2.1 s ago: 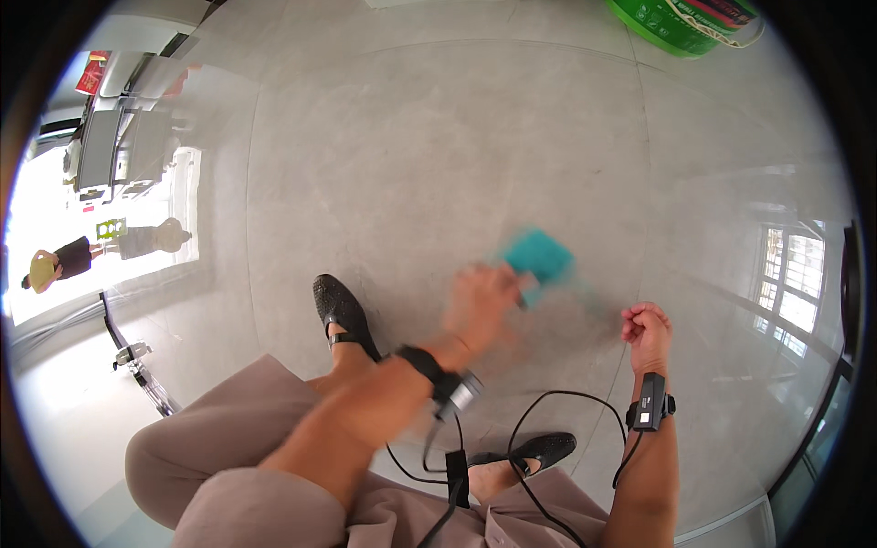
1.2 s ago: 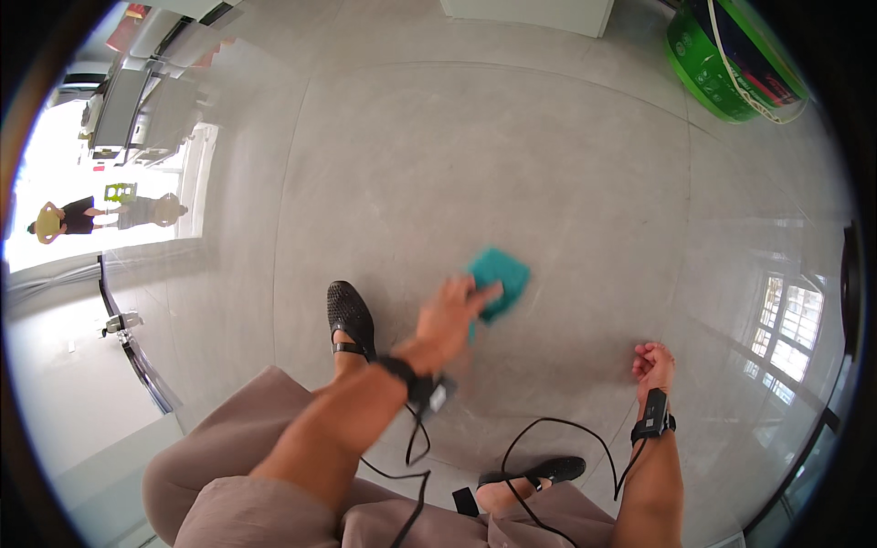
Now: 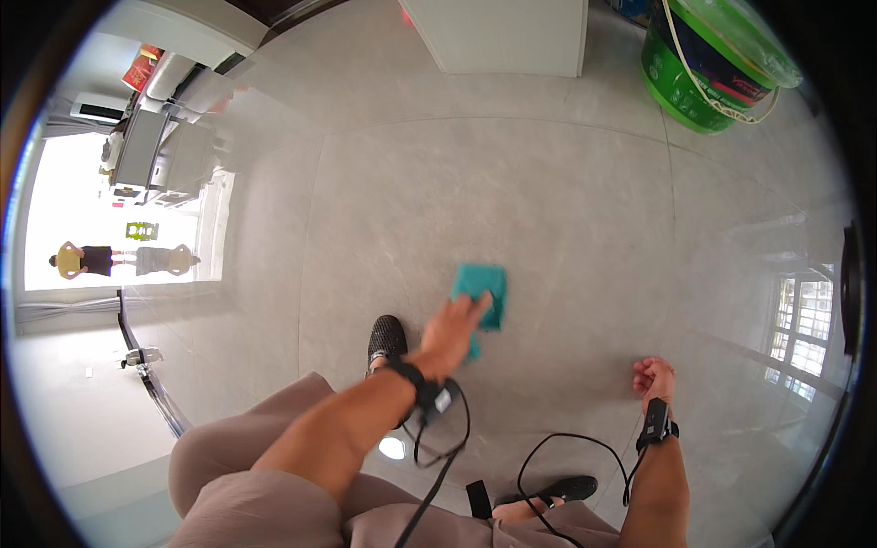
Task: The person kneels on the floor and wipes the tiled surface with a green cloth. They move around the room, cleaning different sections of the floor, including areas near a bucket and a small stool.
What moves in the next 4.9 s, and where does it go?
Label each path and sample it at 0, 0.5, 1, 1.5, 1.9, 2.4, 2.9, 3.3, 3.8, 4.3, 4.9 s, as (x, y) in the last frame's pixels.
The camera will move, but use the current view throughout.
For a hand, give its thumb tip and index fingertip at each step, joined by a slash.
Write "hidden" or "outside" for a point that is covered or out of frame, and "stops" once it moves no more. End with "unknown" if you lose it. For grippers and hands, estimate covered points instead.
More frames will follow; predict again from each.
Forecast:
teal cleaning cloth: (480, 297) (391, 188) (558, 279) (604, 260) (625, 186) (622, 218) (492, 152) (500, 243) (349, 161) (449, 265) (412, 127)
left hand: (461, 329)/(486, 298) (400, 204)/(405, 183) (531, 302)/(550, 287) (583, 286)/(594, 271) (628, 197)/(617, 195) (601, 230)/(620, 217) (483, 174)/(499, 146) (477, 266)/(496, 257) (349, 177)/(353, 157) (420, 279)/(442, 273) (404, 125)/(413, 101)
right hand: (649, 369)/(647, 361) (649, 370)/(646, 362) (644, 374)/(640, 368) (637, 372)/(631, 364) (630, 374)/(624, 367) (633, 372)/(629, 364) (596, 390)/(593, 379) (579, 369)/(575, 359) (554, 351)/(549, 342) (550, 370)/(545, 363) (553, 264)/(548, 257)

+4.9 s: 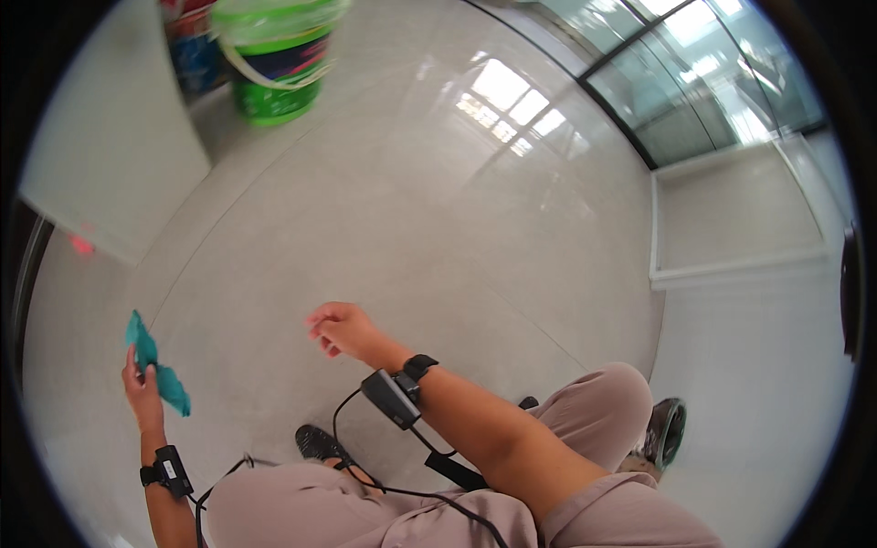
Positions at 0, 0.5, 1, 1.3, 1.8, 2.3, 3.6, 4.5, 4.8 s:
teal cleaning cloth: (152, 362) (610, 190) (630, 402) (595, 429) (506, 354) (621, 405) (542, 228) (479, 184) (309, 409)
left hand: (147, 368)/(132, 344) (597, 218)/(623, 159) (512, 307)/(521, 282) (457, 315)/(459, 291) (463, 319)/(466, 289) (461, 338)/(460, 280) (440, 334)/(423, 274) (454, 335)/(436, 286) (417, 433)/(384, 420)
right hand: (314, 323)/(308, 323) (607, 174)/(591, 160) (624, 403)/(626, 402) (586, 427)/(596, 429) (518, 362)/(513, 350) (609, 409)/(610, 411) (555, 244)/(548, 244) (493, 207)/(484, 191) (328, 402)/(320, 402)

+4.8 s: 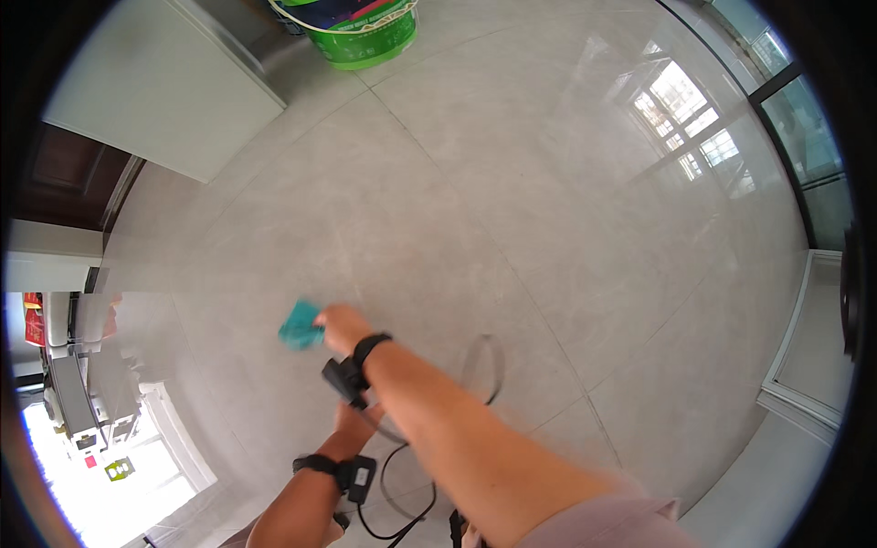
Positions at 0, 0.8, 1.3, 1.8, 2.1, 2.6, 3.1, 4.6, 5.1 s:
teal cleaning cloth: (303, 326) (623, 282) (486, 166) (535, 146) (561, 160) (558, 155) (557, 158) (542, 141) (535, 146)
left hand: (393, 405)/(373, 374) (337, 318)/(307, 296) (337, 326)/(307, 302) stops
right hand: (323, 328)/(319, 326) (617, 288)/(631, 277) (493, 188)/(496, 184) (552, 165)/(552, 146) (537, 175)/(572, 167) (537, 175)/(564, 166) (549, 182)/(561, 158) (538, 175)/(548, 146) (530, 174)/(546, 161)

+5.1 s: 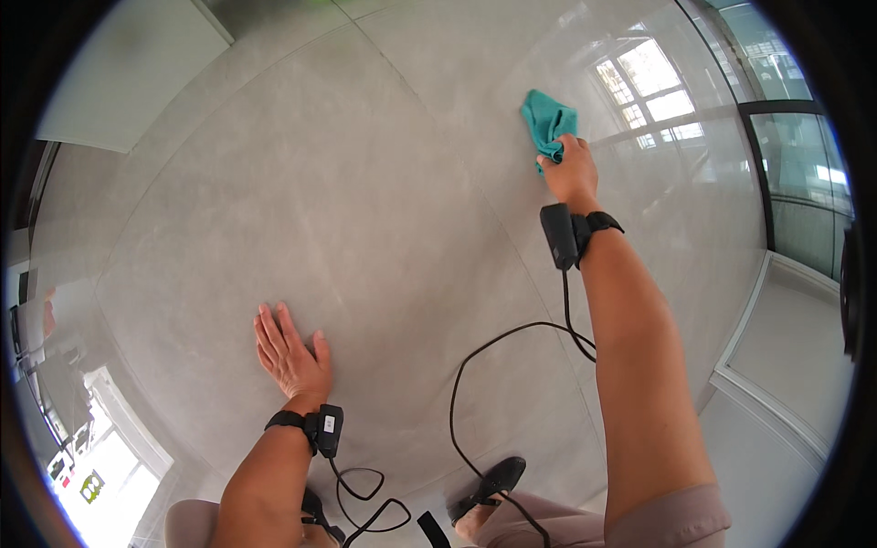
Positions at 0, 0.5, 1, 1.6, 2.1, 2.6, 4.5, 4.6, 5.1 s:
teal cleaning cloth: (550, 126) (373, 416) (539, 398) (433, 447) (523, 484) (497, 525) (610, 406) (513, 377) (584, 422)
left hand: (315, 334)/(277, 305) (309, 324)/(275, 297) (292, 302)/(264, 279) (454, 331)/(467, 296) unknown
right hand: (540, 156)/(558, 144) (389, 443)/(387, 425) (520, 421)/(543, 401) (432, 472)/(442, 450) (517, 496)/(527, 486) (493, 514)/(490, 513) (591, 417)/(594, 406) (510, 404)/(500, 394) (581, 440)/(587, 424)

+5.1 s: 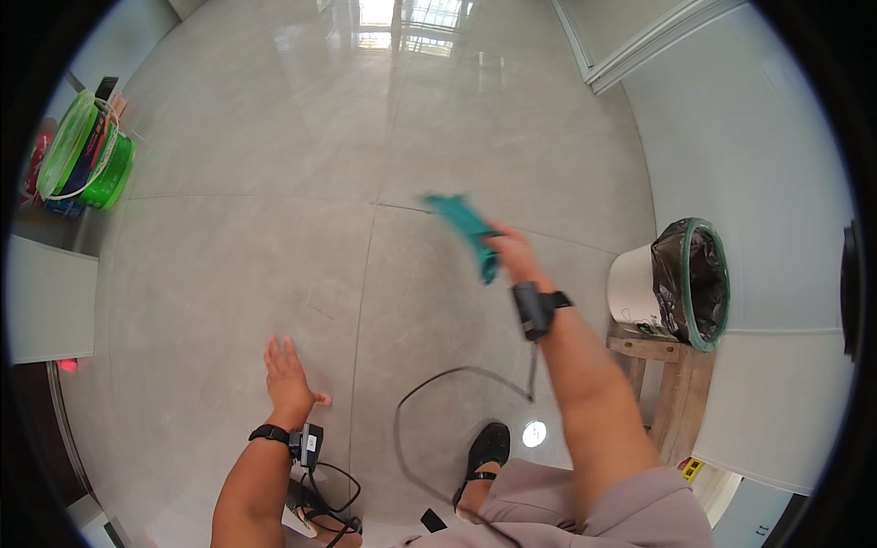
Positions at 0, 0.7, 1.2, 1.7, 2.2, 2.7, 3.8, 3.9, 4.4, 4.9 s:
teal cleaning cloth: (467, 230) (493, 146) (330, 373) (474, 299) (254, 449) (473, 290) (267, 441) (263, 440) stops
left hand: (325, 404)/(283, 340) (319, 416)/(278, 346) (317, 397)/(288, 338) (321, 451)/(310, 421) (364, 477)/(359, 458) (278, 463)/(233, 434) (223, 436)/(242, 418) (226, 439)/(235, 422) (244, 452)/(237, 429) (233, 449)/(219, 433)
right hand: (485, 245)/(479, 229) (498, 175)/(491, 158) (364, 387)/(336, 376) (487, 319)/(486, 290) (281, 444)/(263, 435) (459, 291)/(461, 270) (271, 439)/(266, 427) (275, 434)/(271, 424) (273, 413)/(273, 410) (274, 405)/(278, 398)

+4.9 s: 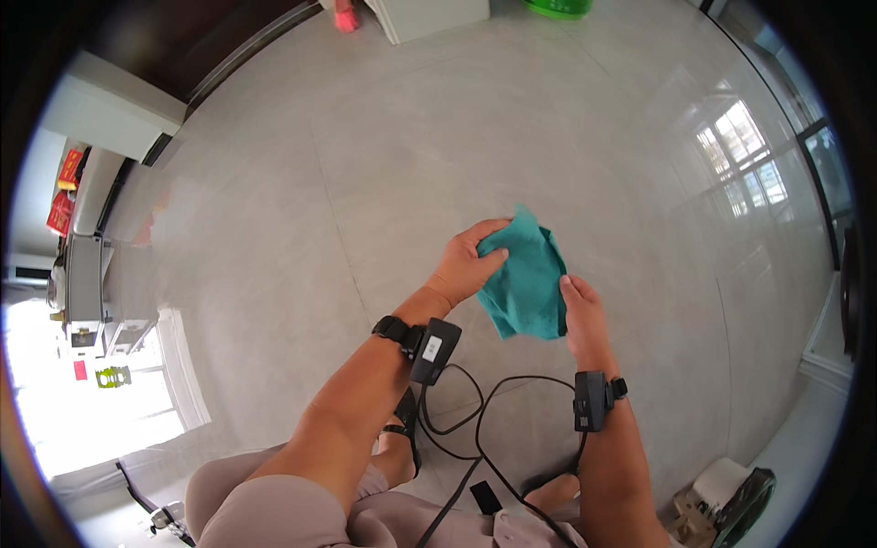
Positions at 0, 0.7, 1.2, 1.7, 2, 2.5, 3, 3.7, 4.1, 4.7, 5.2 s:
teal cleaning cloth: (523, 278) (562, 298) (437, 294) (485, 337) (355, 249) (572, 269) (547, 140) (596, 351) (639, 251) (559, 429) (622, 494)
left hand: (515, 257)/(518, 232) (553, 329)/(557, 292) (422, 313)/(427, 302) (466, 340)/(478, 326) (360, 257)/(351, 246) (544, 263)/(559, 257) (530, 149)/(538, 136) (585, 337)/(607, 341) (638, 254)/(643, 234) (549, 416)/(564, 421) (619, 494)/(617, 479)
right hand: (564, 277)/(557, 275) (581, 282)/(571, 272) (594, 299)/(591, 291) (565, 301)/(560, 295) (568, 318)/(563, 323) (539, 349)/(533, 360) (531, 352)/(524, 362) (551, 434)/(541, 438) (553, 442)/(541, 447) (568, 499)/(563, 500) (607, 505)/(619, 491)

